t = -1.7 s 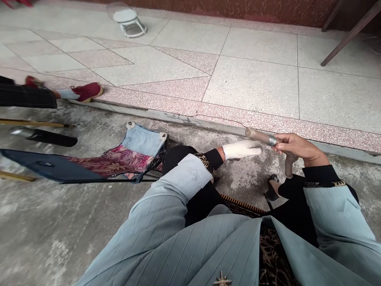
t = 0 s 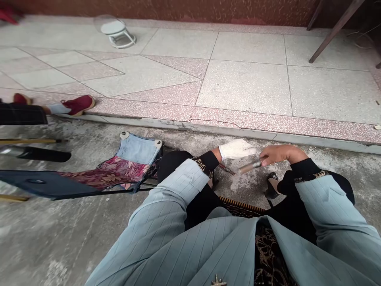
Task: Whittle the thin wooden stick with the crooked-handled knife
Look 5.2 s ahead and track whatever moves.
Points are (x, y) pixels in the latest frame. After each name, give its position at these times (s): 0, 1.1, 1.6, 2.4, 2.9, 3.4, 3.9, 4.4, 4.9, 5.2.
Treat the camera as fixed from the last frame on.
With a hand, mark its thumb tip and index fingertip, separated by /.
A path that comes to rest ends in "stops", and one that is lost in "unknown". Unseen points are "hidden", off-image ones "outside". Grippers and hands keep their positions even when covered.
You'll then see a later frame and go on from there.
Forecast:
crooked-handled knife with metal band: (258, 164) (272, 137) (262, 134) (270, 127) (267, 129) (272, 144) (263, 133) (272, 135) (263, 138) (263, 157)
left hand: (256, 152)/(245, 156) (259, 146)/(250, 155) (259, 151)/(250, 156) (262, 151)/(261, 160) (261, 152)/(250, 157) (260, 145)/(254, 156) (260, 156)/(250, 158) (259, 145)/(253, 155) (258, 148)/(249, 153) (257, 141)/(248, 149)
right hand: (262, 166)/(266, 166) (273, 142)/(267, 143) (264, 140)/(266, 140) (272, 133)/(272, 136) (268, 136)/(269, 137) (274, 150)/(269, 152) (264, 138)/(267, 139) (275, 140)/(269, 140) (266, 144)/(268, 144) (270, 161)/(265, 161)

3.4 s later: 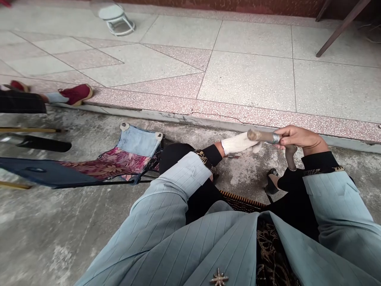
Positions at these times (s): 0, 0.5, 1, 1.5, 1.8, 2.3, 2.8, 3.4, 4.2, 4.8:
crooked-handled knife with metal band: (276, 139) (266, 128) (277, 130) (266, 134) (265, 153) (273, 120) (263, 153) (272, 124) (279, 113) (264, 155)
left hand: (264, 140)/(256, 151) (262, 151)/(252, 153) (262, 140)/(255, 150) (261, 144)/(251, 149) (260, 136)/(251, 145) (263, 149)/(255, 154) (258, 133)/(250, 142) (262, 148)/(254, 152) (265, 147)/(255, 153) (258, 136)/(251, 143)
right hand: (278, 145)/(272, 147) (267, 134)/(270, 135) (279, 136)/(273, 136) (269, 140)/(270, 139) (272, 156)/(267, 156) (274, 126)/(275, 127) (271, 158)/(268, 158) (274, 130)/(276, 130) (277, 120)/(278, 123) (271, 158)/(266, 157)

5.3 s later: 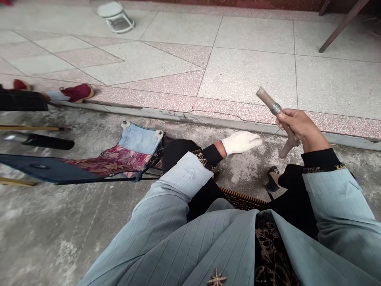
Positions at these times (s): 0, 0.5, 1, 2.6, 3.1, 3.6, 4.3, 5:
crooked-handled knife with metal band: (277, 110) (264, 154) (276, 110) (263, 148) (277, 111) (264, 149) (266, 137) (271, 119)
right hand: (274, 116)/(277, 120) (271, 155)/(270, 156) (276, 116)/(276, 120) (269, 150)/(268, 150) (277, 115)/(278, 120) (271, 151)/(267, 150) (271, 141)/(273, 142) (271, 125)/(273, 126)

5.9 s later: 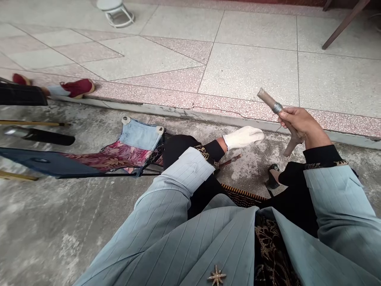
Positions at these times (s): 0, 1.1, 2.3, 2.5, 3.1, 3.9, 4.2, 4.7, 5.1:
crooked-handled knife with metal band: (278, 109) (271, 117) (266, 139) (274, 129) (273, 116) (268, 119) (271, 116) (280, 108) (267, 130)
left hand: (267, 135)/(258, 144) (266, 136)/(256, 145) (261, 133)/(255, 139) (261, 127)/(255, 135) (263, 134)/(256, 141) (263, 136)/(256, 143) (262, 146)/(255, 149) (265, 134)/(258, 142) (264, 144)/(255, 149)
right hand: (275, 116)/(278, 119) (271, 124)/(276, 124) (271, 143)/(271, 141) (277, 137)/(271, 137) (273, 121)/(273, 118) (269, 124)/(267, 123) unknown

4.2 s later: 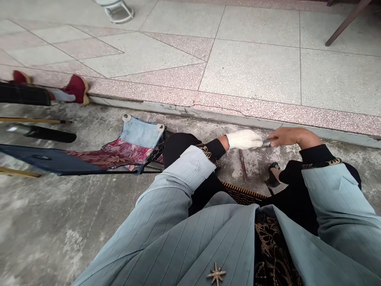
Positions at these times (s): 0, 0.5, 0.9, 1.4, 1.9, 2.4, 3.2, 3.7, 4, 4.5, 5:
crooked-handled knife with metal band: (272, 114) (281, 106) (268, 128) (271, 132) (269, 123) (277, 111) (265, 134) (259, 132) (257, 151) (264, 124) (260, 155)
left hand: (262, 144)/(256, 148) (266, 132)/(258, 141) (265, 143)/(256, 147) (262, 128)/(257, 135) (264, 135)/(256, 142) (261, 128)/(256, 137) (255, 134)/(252, 141) (258, 150)/(255, 152) (253, 143)/(251, 145) (258, 148)/(255, 151) (255, 146)/(252, 149)

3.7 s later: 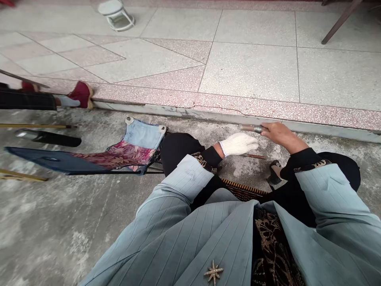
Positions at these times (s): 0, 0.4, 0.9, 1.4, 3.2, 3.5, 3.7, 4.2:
crooked-handled knife with metal band: (258, 129) (256, 147) (262, 121) (260, 150) (262, 128) (261, 145) (270, 116) (258, 133)
left hand: (258, 145)/(254, 148) (252, 139)/(250, 141) (257, 143)/(254, 147) (254, 142)/(251, 145) (259, 142)/(253, 148) (255, 136)/(252, 141) (254, 131)/(251, 138) (253, 138)/(251, 141)
right hand: (262, 133)/(260, 128) (262, 150)/(256, 149) (262, 126)/(260, 122) (265, 152)/(258, 149) (264, 134)/(261, 128) (268, 147)/(257, 141) (270, 122)/(261, 115) (261, 137)/(255, 131)

